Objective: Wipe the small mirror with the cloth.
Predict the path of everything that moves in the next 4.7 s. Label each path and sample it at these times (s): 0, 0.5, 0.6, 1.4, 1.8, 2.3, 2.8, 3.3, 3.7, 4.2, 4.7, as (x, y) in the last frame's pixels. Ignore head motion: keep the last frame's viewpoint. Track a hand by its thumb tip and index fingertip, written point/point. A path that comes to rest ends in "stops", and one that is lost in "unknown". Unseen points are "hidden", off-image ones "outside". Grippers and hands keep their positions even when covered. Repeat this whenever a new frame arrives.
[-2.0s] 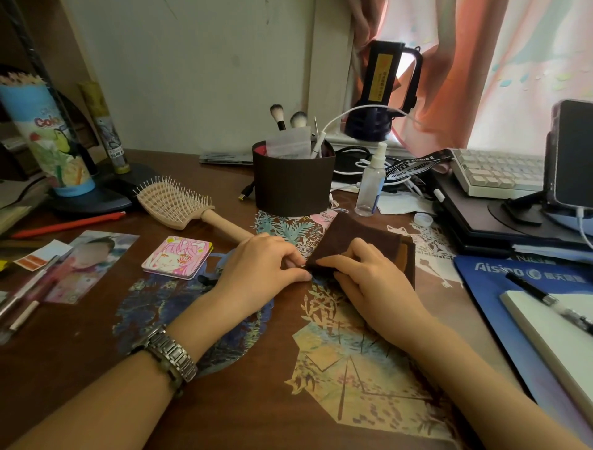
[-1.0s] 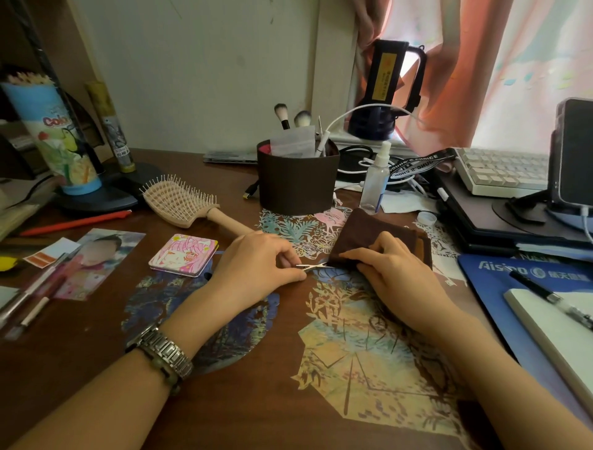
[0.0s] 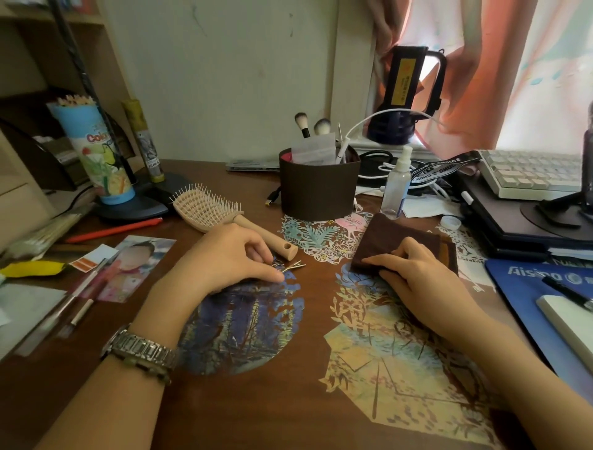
folded brown cloth: (401, 241) (402, 240) (401, 241) (397, 241) (399, 241) (405, 235) (406, 238) (402, 242) (396, 255) (389, 259) (382, 253)
small pink compact mirror: (211, 260) (211, 260) (211, 260) (207, 259) (197, 234) (333, 263) (358, 285) (354, 287) (351, 287) (340, 286) (344, 296)
left hand: (287, 277)/(276, 261) (231, 284)/(239, 245) (227, 279)/(235, 239) (212, 276)/(211, 239) (206, 258)/(184, 220) (331, 289)/(309, 242) (362, 309)/(338, 266) (357, 307)/(345, 252) (358, 306)/(342, 245) stops
right hand: (381, 271)/(363, 254) (380, 274)/(360, 257) (381, 277)/(361, 259) (381, 281)/(361, 261) (381, 281)/(363, 262) (386, 253)/(372, 240) (387, 256)/(373, 241) (388, 272)/(361, 251) (393, 293)/(357, 272) (380, 299)/(342, 285) (360, 294)/(328, 272)

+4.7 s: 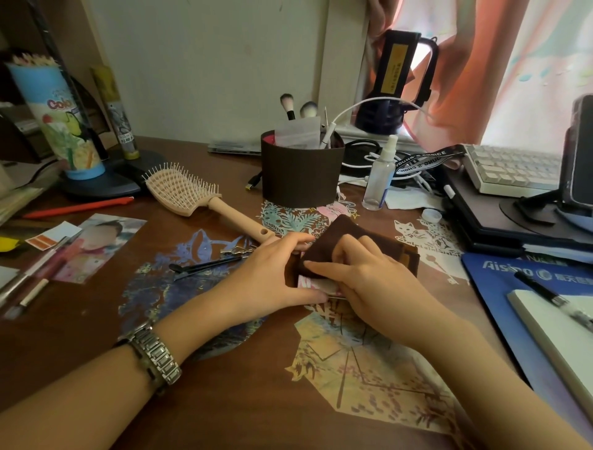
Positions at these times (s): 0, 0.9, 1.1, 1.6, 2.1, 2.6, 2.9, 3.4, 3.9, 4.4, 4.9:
folded brown cloth: (359, 242) (379, 232) (378, 232) (375, 232) (374, 232) (374, 231) (373, 230) (374, 230) (370, 236) (368, 247) (365, 254)
small pink compact mirror: (317, 284) (328, 276) (327, 279) (322, 284) (325, 268) (308, 272) (305, 274) (309, 277) (318, 276) (314, 276) (308, 273)
left hand: (331, 295)/(319, 229) (333, 298)/(314, 250) (332, 303)/(314, 254) (327, 307)/(318, 256) (322, 270)/(320, 248) (298, 244)/(300, 244) (309, 305)/(299, 251) (313, 304)/(306, 248) (324, 301)/(310, 232) stops
right hand: (335, 283)/(304, 259) (371, 256)/(346, 236) (371, 258)/(347, 239) (364, 261)/(343, 243) (362, 259)/(345, 240) (363, 259)/(345, 241) (364, 259)/(346, 242) (361, 250)/(346, 235) (349, 264)/(325, 242) (361, 287)/(331, 269) (361, 294)/(328, 278)

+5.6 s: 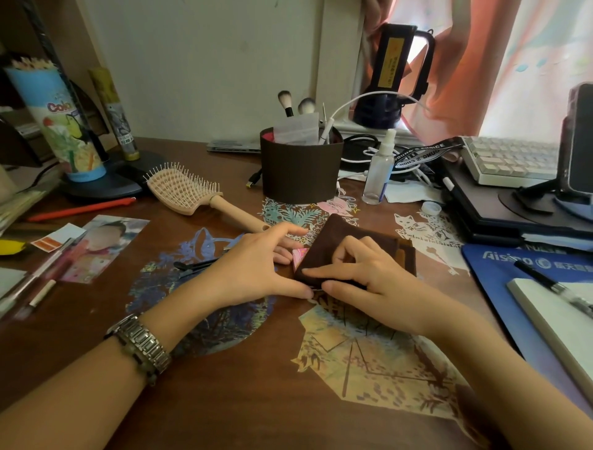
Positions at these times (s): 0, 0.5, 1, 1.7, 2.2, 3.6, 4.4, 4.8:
folded brown cloth: (352, 247) (352, 238) (356, 235) (373, 262) (372, 263) (387, 187) (403, 227) (408, 235)
small pink compact mirror: (301, 260) (309, 276) (312, 274) (306, 264) (321, 269) stops
left hand: (316, 294)/(311, 226) (317, 293)/(308, 223) (317, 292)/(307, 221) (333, 258)/(325, 228) (353, 247)/(362, 222) (395, 154)/(416, 110) (376, 224)/(384, 190) (385, 239)/(379, 206)
right hand: (320, 281)/(298, 266) (308, 258)/(293, 239) (324, 260)/(301, 241) (381, 247)/(371, 228) (385, 256)/(380, 226) (423, 209)/(424, 181) (431, 238)/(431, 189) (438, 243)/(425, 204)

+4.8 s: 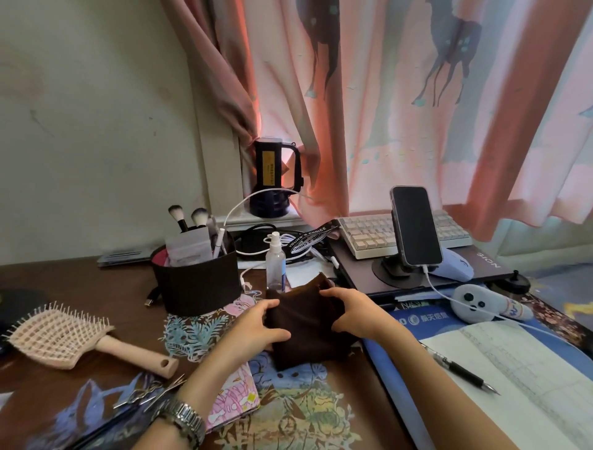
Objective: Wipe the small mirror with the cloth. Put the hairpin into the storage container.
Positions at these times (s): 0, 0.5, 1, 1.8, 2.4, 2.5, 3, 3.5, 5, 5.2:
beige vented hairbrush: (83, 341) (83, 341) (83, 341) (83, 341) (70, 342) (71, 341) (74, 339) (134, 336) (165, 330) (163, 331)
left hand: (289, 335)/(281, 299) (291, 338)/(283, 302) (264, 307)/(263, 287) (46, 349)/(59, 334) (29, 356)/(36, 338) (34, 356)/(40, 341) (44, 350)/(53, 341) (76, 350)/(70, 323) (105, 359)/(111, 330) (96, 356)/(103, 330)
right hand: (334, 326)/(318, 288) (334, 333)/(326, 298) (338, 309)/(347, 301) (175, 324)/(172, 306) (99, 357)/(118, 339) (103, 360)/(115, 336) (104, 338)/(111, 340) (168, 334)/(166, 319) (207, 328)/(199, 313) (204, 324)/(201, 307)

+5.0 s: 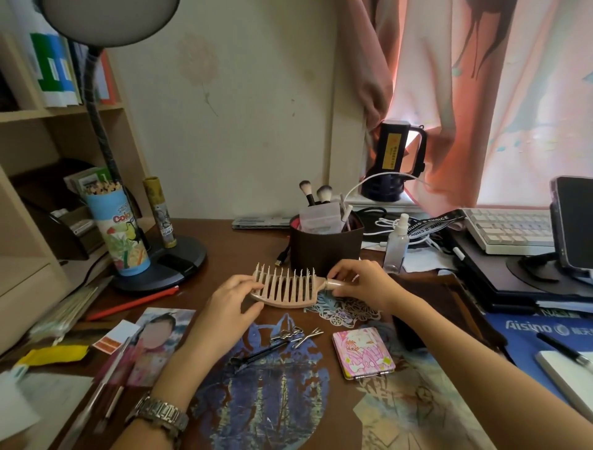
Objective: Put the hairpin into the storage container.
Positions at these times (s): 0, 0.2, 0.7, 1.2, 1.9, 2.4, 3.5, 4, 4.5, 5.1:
small pink compact mirror: (363, 352) (363, 352) (363, 352) (363, 353) (363, 366) (360, 373) (355, 373) (354, 371) (326, 310) (231, 254)
left hand: (262, 299)/(264, 278) (257, 295)/(260, 276) (246, 310)/(250, 300) (296, 328)/(297, 315) (333, 361)/(322, 363) (362, 406)/(322, 379) (305, 346)/(301, 346) (300, 330)/(299, 329) (253, 311)/(251, 305) (224, 319)/(221, 306)
right hand: (334, 293)/(328, 278) (334, 289)/(330, 274) (358, 358)/(343, 319) (365, 374)/(352, 327) (378, 407)/(374, 342) (364, 377)/(355, 326) (364, 403)/(345, 348) (361, 397)/(348, 348) (332, 336)/(320, 296) (236, 269)/(233, 242)

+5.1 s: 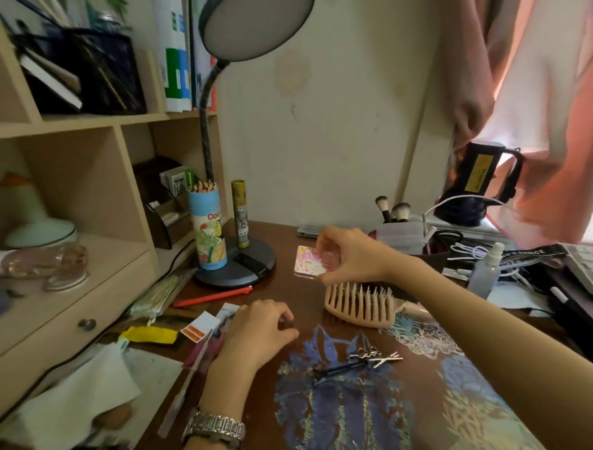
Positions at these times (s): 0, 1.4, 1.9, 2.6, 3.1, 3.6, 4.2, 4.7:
silver crossed hairpin: (386, 359) (386, 359) (386, 359) (386, 359) (386, 359) (389, 365) (412, 353) (402, 353)
small pink compact mirror: (314, 263) (286, 284) stops
left hand: (302, 327)/(298, 313) (303, 327)/(300, 313) (303, 333)/(300, 317) (382, 354)/(373, 341) (390, 370)/(385, 357) (395, 370)/(397, 360) (411, 370)/(405, 349) (402, 367)/(407, 357)
right hand: (319, 278)/(317, 251) (284, 287)/(282, 270) (357, 276)/(353, 260) (421, 357)/(412, 337) (404, 364)/(393, 340) (400, 376)/(392, 366) (410, 358)/(408, 331) (416, 341)/(412, 336)

